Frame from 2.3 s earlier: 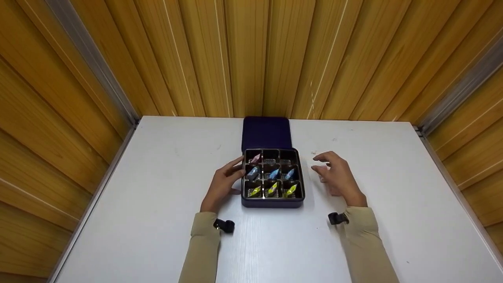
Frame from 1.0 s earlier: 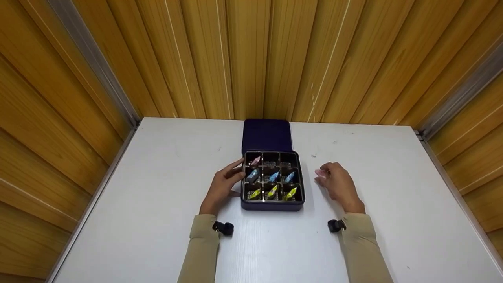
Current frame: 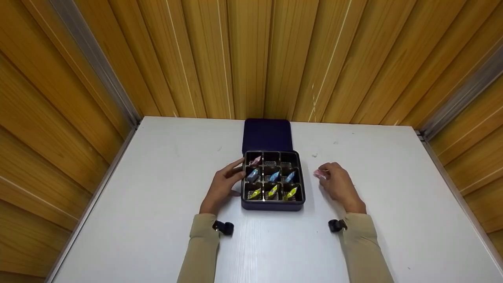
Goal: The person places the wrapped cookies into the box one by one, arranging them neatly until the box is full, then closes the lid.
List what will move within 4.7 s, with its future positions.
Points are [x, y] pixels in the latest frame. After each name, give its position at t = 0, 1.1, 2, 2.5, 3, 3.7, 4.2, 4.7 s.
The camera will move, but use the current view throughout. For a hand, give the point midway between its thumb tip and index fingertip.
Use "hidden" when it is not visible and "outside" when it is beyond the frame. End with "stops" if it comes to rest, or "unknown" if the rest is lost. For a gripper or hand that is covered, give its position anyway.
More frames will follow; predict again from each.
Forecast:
pink wrapped cookie: [321, 174] [323, 172] [322, 172] [321, 170] [320, 168] [312, 160] [306, 157] [298, 155]
right hand: [324, 177] [326, 174] [326, 175] [327, 172] [324, 171] [317, 163] [309, 159] [302, 158]

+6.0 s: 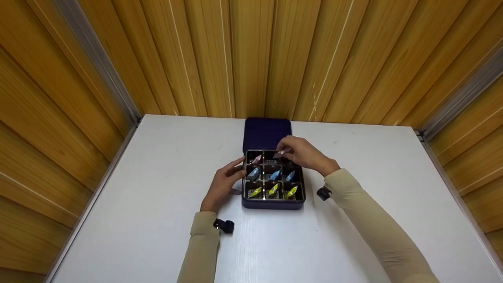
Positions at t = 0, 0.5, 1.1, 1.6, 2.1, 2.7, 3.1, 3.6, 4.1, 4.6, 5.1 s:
pink wrapped cookie: [281, 154] [275, 157] [272, 159] stops
right hand: [285, 157] [279, 158] [277, 161] [276, 160] [274, 162] [274, 162] [274, 163] [276, 162] [283, 161] [292, 164] [302, 170]

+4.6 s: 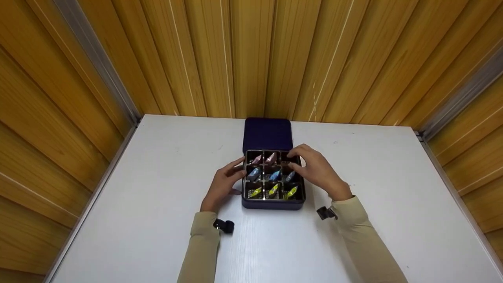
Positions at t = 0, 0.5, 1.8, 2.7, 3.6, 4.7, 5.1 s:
right hand: [292, 164] [302, 170] [331, 185] [337, 192] [340, 192] stops

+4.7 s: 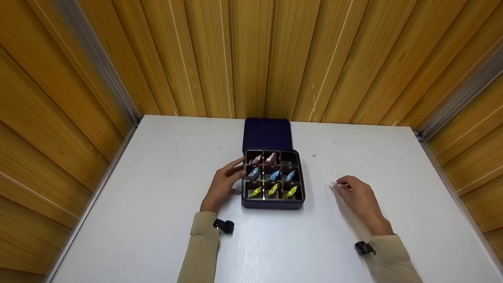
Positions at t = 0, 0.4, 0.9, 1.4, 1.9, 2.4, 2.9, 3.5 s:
pink wrapped cookie: [338, 186] [340, 187] [340, 187] [337, 184] [328, 178] [320, 167] [312, 160] [301, 156]
right hand: [341, 188] [342, 190] [343, 190] [339, 186] [333, 181] [325, 171] [317, 163] [305, 161]

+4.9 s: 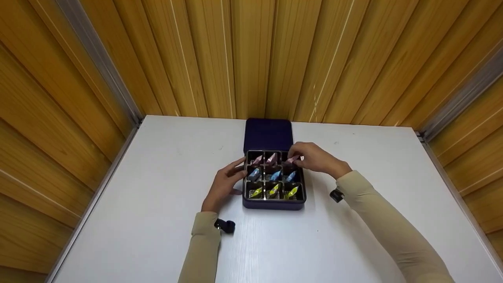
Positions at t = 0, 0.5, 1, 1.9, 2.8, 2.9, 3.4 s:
left hand: [250, 167] [250, 167] [250, 168] [250, 168] [251, 168] [251, 168] [251, 154]

